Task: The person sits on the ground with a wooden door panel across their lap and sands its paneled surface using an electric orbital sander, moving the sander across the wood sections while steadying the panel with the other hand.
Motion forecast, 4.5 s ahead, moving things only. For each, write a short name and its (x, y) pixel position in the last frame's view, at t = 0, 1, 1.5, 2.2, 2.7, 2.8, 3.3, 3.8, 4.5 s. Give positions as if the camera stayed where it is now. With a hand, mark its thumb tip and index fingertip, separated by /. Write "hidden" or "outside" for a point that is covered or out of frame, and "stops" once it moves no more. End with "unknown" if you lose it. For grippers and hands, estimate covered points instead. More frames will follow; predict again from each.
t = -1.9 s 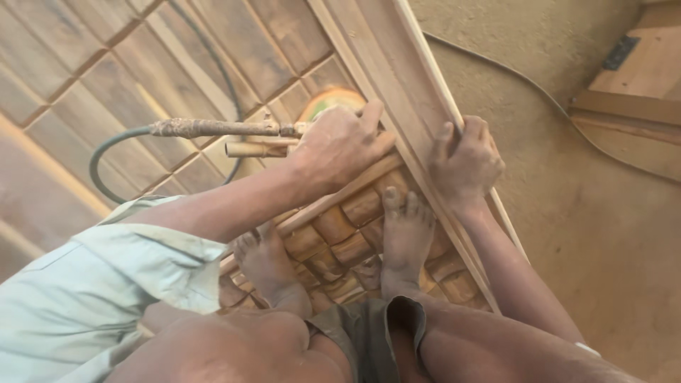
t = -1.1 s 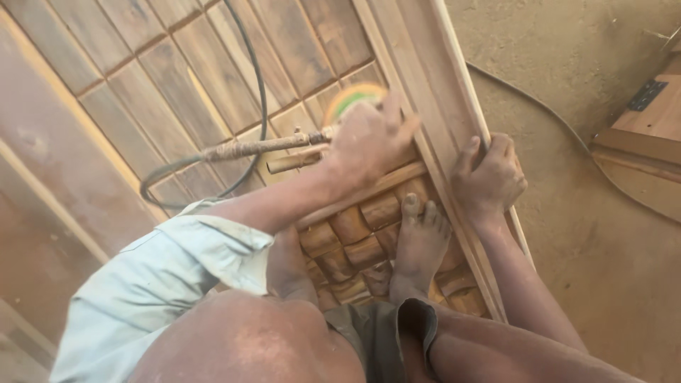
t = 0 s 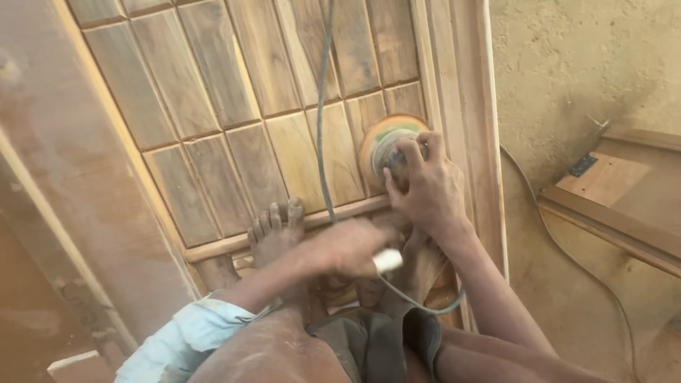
orbital sander with orange and green pad and attached hose: (397, 153) (387, 109) (391, 112) (391, 151) (391, 136) (390, 134) (397, 150) (372, 8) (379, 26)
left hand: (388, 264)/(403, 243) (350, 231)/(352, 214) (348, 225)/(343, 211) (343, 220)/(342, 209) (263, 296)/(251, 283) (267, 292)/(258, 282) (300, 243)/(292, 224) (305, 239)/(297, 222) (301, 232)/(298, 217)
right hand: (386, 169)/(396, 144) (377, 120)/(390, 93) (383, 119)/(395, 94) (379, 162)/(392, 138) (376, 146)/(392, 121) (374, 144)/(391, 118) (383, 158)/(400, 137) (368, 21)/outside (377, 43)/(393, 6)

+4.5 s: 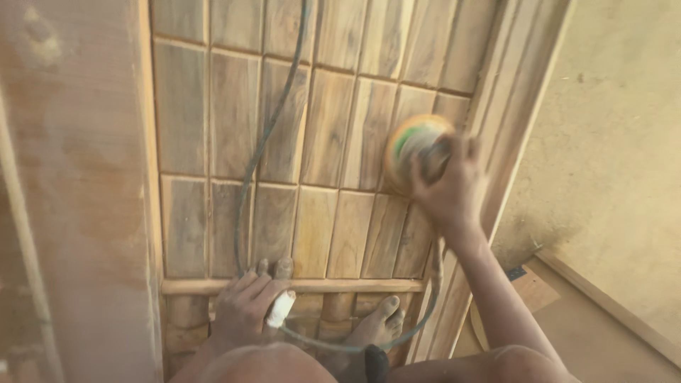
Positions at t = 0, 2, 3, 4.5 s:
orbital sander with orange and green pad and attached hose: (424, 153) (439, 84) (390, 253) (443, 93)
left hand: (285, 300)/(287, 284) (279, 296)/(282, 282) (274, 288)/(276, 275) (278, 293)/(282, 276)
right hand: (415, 164)/(441, 145) (446, 77)/(460, 54) (376, 259)/(398, 244) (438, 86)/(470, 63)

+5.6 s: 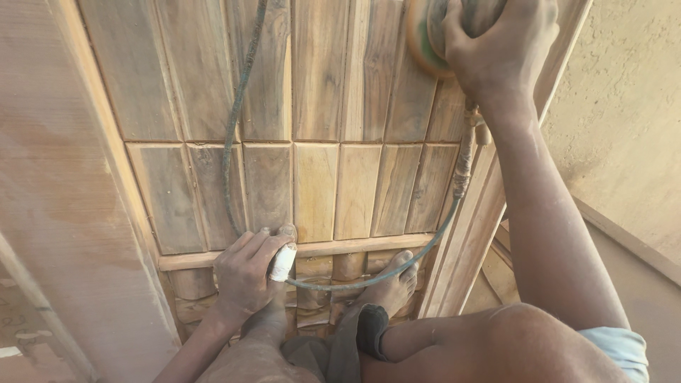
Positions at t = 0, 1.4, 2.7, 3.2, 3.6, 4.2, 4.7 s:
orbital sander with orange and green pad and attached hose: (458, 26) (452, 5) (433, 50) (456, 1) (420, 12) (378, 24) (417, 45)
left hand: (287, 253)/(288, 238) (285, 254)/(286, 235) outside (356, 246)/(363, 221) (356, 188)/(362, 154) (404, 66)/outside (419, 78)/(445, 27)
right hand: (456, 9)/outside outside (415, 57)/(466, 13) (445, 8)/outside unknown

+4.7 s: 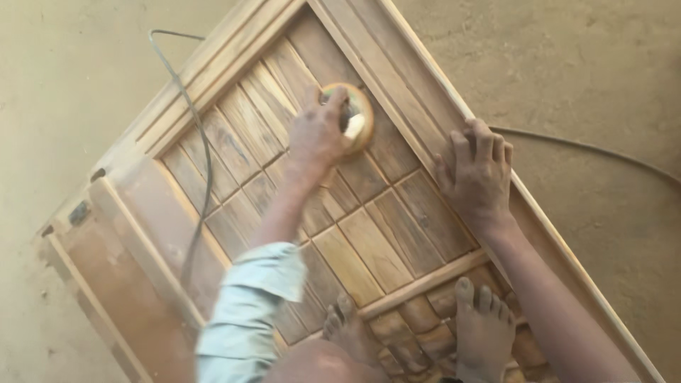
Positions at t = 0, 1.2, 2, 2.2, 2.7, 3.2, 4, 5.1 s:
orbital sander with orange and green pad and attached hose: (340, 118) (335, 139) (344, 120) (323, 95) (384, 260) (414, 223) (403, 246) (298, 93)
left hand: (362, 130)/(348, 94) (340, 153)/(345, 124) (344, 138)/(350, 106) (331, 115)/(324, 77) (409, 281)/(404, 265) (433, 247)/(449, 226) (439, 265)/(456, 249) (307, 92)/(307, 61)
right hand: (435, 154)/(453, 129) (432, 161)/(449, 137) (431, 160)/(448, 137) (431, 160)/(447, 137) (432, 163)/(448, 143) (438, 155)/(452, 137) (441, 137)/(451, 124) (441, 150)/(454, 130)

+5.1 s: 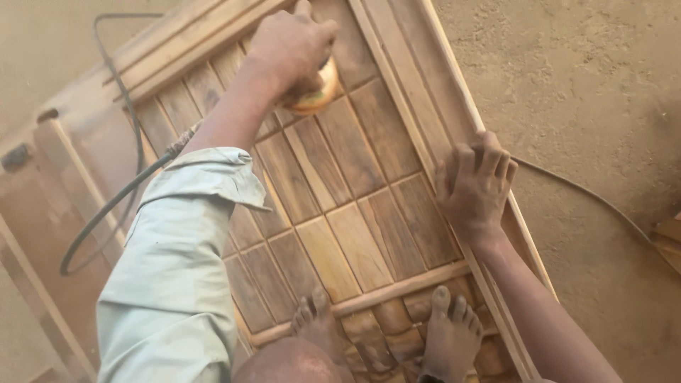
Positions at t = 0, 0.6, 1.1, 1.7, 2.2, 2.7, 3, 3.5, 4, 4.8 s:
orbital sander with orange and green pad and attached hose: (308, 74) (294, 51) (297, 64) (304, 90) (305, 101) (322, 128) (321, 131) (329, 146) (336, 159) (346, 175)
left hand: (317, 75)/(324, 42) (302, 60)/(301, 36) (304, 62)/(306, 13) (309, 89)/(309, 57) (311, 99)/(315, 70) (316, 132)/(327, 98) (318, 136)/(328, 100) (329, 150)/(338, 120) (336, 163)/(348, 132) (351, 182)/(367, 150)
right hand: (441, 161)/(458, 144) (449, 170)/(463, 155) (437, 170)/(455, 156) (431, 171)/(448, 154) (428, 167)/(446, 152) (427, 165)/(445, 155) (427, 167)/(445, 153) (428, 164)/(445, 159) (427, 164)/(445, 162) (427, 166)/(445, 164)

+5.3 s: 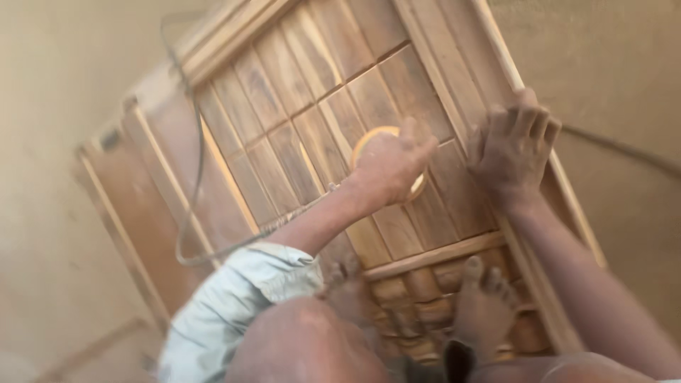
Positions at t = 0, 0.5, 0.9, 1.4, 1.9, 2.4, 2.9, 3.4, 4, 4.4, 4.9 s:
orbital sander with orange and green pad and attached hose: (387, 161) (424, 223) (413, 207) outside (374, 54) (442, 195) (448, 208) (426, 181) (374, 61) (349, 12) (410, 149)
left hand: (409, 174)/(425, 146) (454, 244)/(468, 222) (432, 223)/(442, 202) outside (402, 61)/(378, 13) (466, 228)/(476, 209) (471, 242)/(493, 220) (434, 212)/(459, 181) (385, 74)/(376, 41) (351, 21)/outside (427, 166)/(426, 143)
right hand: (476, 125)/(493, 121) (488, 115)/(501, 109) (494, 117)/(510, 112) (496, 128)/(515, 104) (489, 125)/(506, 108) (500, 131)/(504, 114) (519, 118)/(516, 103) (505, 122)/(525, 112) (498, 129)/(521, 118) (505, 132)/(528, 125) (507, 118)/(520, 121)

